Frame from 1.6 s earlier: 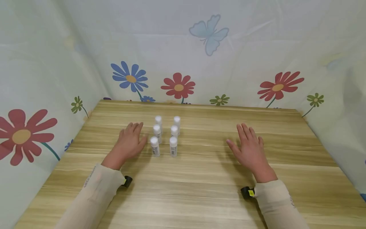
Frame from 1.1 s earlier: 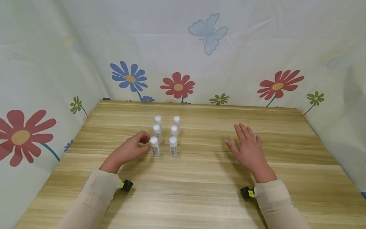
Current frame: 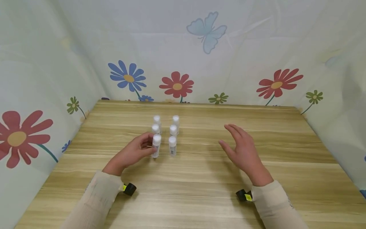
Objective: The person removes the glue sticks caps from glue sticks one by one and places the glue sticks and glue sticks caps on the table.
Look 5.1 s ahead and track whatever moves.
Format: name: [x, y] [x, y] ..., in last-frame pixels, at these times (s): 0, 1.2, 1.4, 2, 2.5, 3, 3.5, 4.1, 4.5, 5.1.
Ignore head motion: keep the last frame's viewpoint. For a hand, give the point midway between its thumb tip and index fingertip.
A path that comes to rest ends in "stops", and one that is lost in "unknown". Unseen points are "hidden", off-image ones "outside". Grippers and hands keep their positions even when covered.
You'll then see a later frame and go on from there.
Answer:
white glue stick: [156, 147] [182, 166] [182, 166] [176, 163] [155, 148] [153, 145] stops
translucent glue stick cap: [157, 139] [191, 159] [191, 160] [200, 150] [221, 140] [224, 146] [224, 147] hidden hidden hidden
left hand: [162, 143] [190, 163] [190, 164] [182, 161] [160, 145] [157, 144] [159, 144] [158, 135] [168, 135] [174, 140]
right hand: [224, 133] [194, 158] [194, 158] [203, 149] [222, 139] [224, 144] [224, 145] [221, 141] [218, 140] [211, 144]

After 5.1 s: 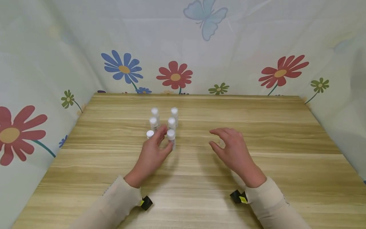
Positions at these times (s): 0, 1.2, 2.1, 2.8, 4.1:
white glue stick: [172, 140] [176, 140] [187, 156] [186, 157] [174, 150]
translucent glue stick cap: [171, 133] [178, 134] [197, 151] [200, 148] [219, 150]
left hand: [173, 134] [180, 139] [194, 155] [193, 156] [177, 149]
right hand: [212, 137] [207, 140] [200, 150] [203, 148] [219, 150]

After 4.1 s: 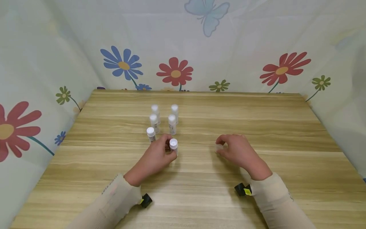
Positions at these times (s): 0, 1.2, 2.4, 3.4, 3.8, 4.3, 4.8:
white glue stick: [174, 148] [186, 155] stops
white glue stick: [172, 125] [172, 125] [172, 125] [174, 125] [179, 125] [199, 141] [203, 150]
translucent glue stick cap: [172, 118] [172, 118] [172, 118] [174, 118] [179, 117] [202, 134] [211, 145]
left hand: [177, 146] [189, 154] [175, 126] [177, 124] [181, 123] [201, 141] [208, 149]
right hand: [219, 147] [220, 148] [217, 145] [217, 146] [215, 138] [214, 140] [213, 144]

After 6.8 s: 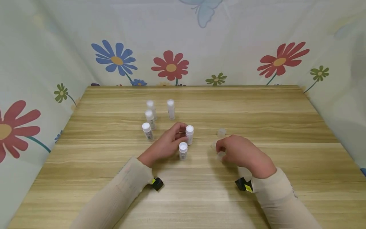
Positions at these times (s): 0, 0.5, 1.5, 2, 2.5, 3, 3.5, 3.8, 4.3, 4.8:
white glue stick: [171, 110] [171, 110] [171, 110] [172, 110] [173, 111] [177, 106] [191, 113] [201, 130] [205, 134] [202, 130]
translucent glue stick cap: [170, 102] [170, 102] [170, 102] [171, 103] [173, 104] [178, 99] [197, 106] [213, 125] [218, 131] [222, 127]
left hand: [191, 133] [192, 134] [173, 110] [175, 109] [177, 110] [180, 105] [194, 115] [206, 131] [210, 136] [204, 132]
right hand: [224, 155] [223, 155] [214, 150] [215, 152] [215, 153] [212, 143] [216, 131] [219, 129] [220, 132] [226, 128]

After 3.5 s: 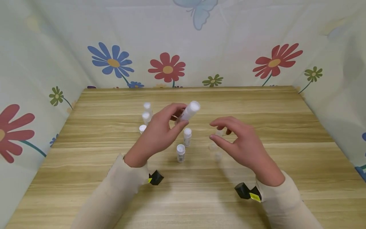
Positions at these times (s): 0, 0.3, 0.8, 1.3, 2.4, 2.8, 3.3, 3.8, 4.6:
white glue stick: [188, 113] [199, 130] [203, 135] [200, 131] [185, 123] [187, 124] stops
translucent glue stick cap: [194, 107] [211, 125] [216, 131] [220, 127] [208, 154] stops
left hand: [191, 116] [203, 131] [207, 136] [201, 132] [188, 124] [189, 125] [190, 124] [172, 110] [152, 120]
right hand: [213, 131] [217, 129] [217, 132] [223, 128] [208, 154] [207, 155] [207, 155] [205, 152] unknown

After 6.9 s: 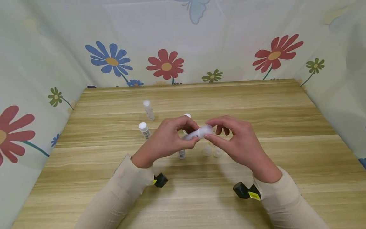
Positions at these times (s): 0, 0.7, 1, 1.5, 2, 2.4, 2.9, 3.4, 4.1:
white glue stick: [194, 135] [191, 130] [178, 119] [175, 129] [176, 133] stops
translucent glue stick cap: [206, 130] [214, 123] [213, 121] [204, 138] stops
left hand: [201, 136] [194, 129] [183, 116] [180, 127] [180, 132] [181, 132] [151, 99] [147, 104] [154, 110]
right hand: [209, 131] [217, 124] [215, 122] [205, 138] [206, 141] [206, 141] [207, 137] [205, 136] [205, 137]

